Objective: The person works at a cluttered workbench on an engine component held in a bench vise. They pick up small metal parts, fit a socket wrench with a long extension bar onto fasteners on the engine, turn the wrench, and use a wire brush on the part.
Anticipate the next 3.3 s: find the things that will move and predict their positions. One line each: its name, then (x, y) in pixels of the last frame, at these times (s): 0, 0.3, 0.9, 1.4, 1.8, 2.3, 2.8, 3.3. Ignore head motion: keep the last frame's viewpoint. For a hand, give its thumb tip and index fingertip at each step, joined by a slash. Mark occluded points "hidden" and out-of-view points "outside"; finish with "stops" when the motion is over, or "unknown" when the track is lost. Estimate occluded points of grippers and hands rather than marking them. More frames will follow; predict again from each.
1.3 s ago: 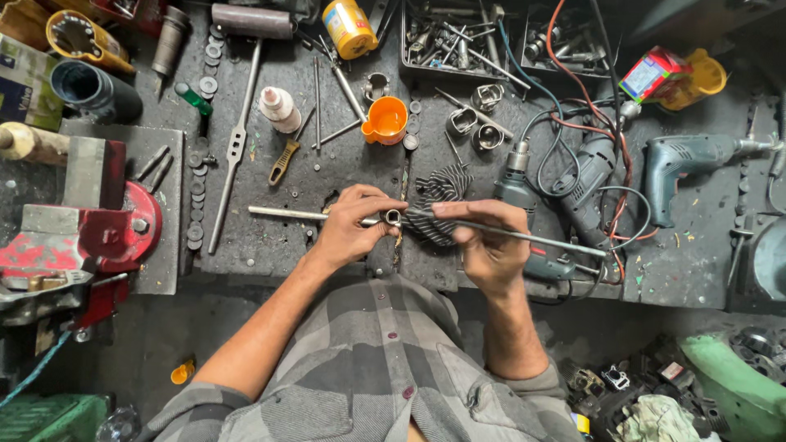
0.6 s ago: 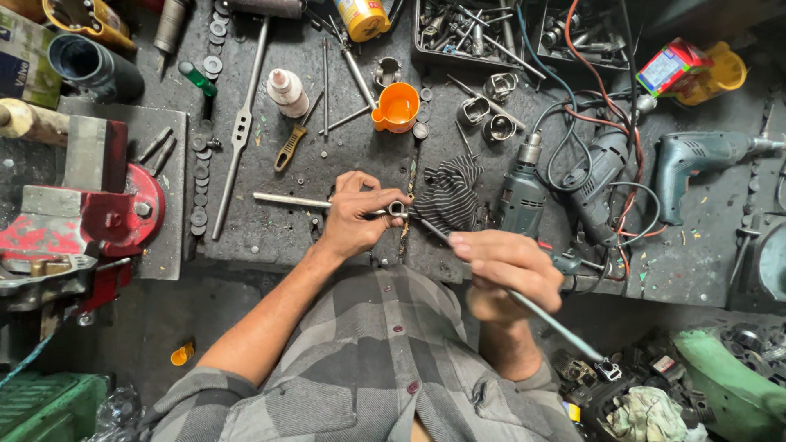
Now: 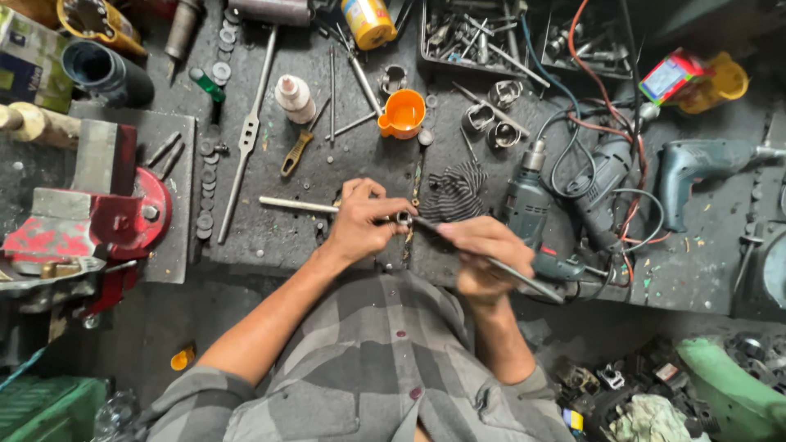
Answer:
long round metal file: (488, 259) (464, 252) (468, 256) (463, 218) (443, 138) (457, 50) (476, 31) (476, 31)
small metal part with ring end: (402, 219) (405, 219) (411, 218) (350, 184) (350, 164) (333, 194) hidden hidden
dark striped cloth: (453, 196) (453, 196) (453, 196) (453, 196) (453, 196) (453, 196) (459, 223) (464, 274)
left hand: (410, 235)/(416, 212) (410, 234)/(415, 214) (411, 231)/(420, 211) (356, 184)/(354, 167) (358, 174)/(353, 155) (348, 192)/(349, 176) (342, 226)/(350, 213) (409, 218)/(417, 238)
right hand: (459, 230)/(452, 233) (448, 236)/(442, 238) (450, 232)/(441, 231) (459, 195)/(456, 187) (437, 162)/(447, 140) (474, 71)/(474, 35) (453, 185)/(476, 156) (400, 262)/(416, 263)

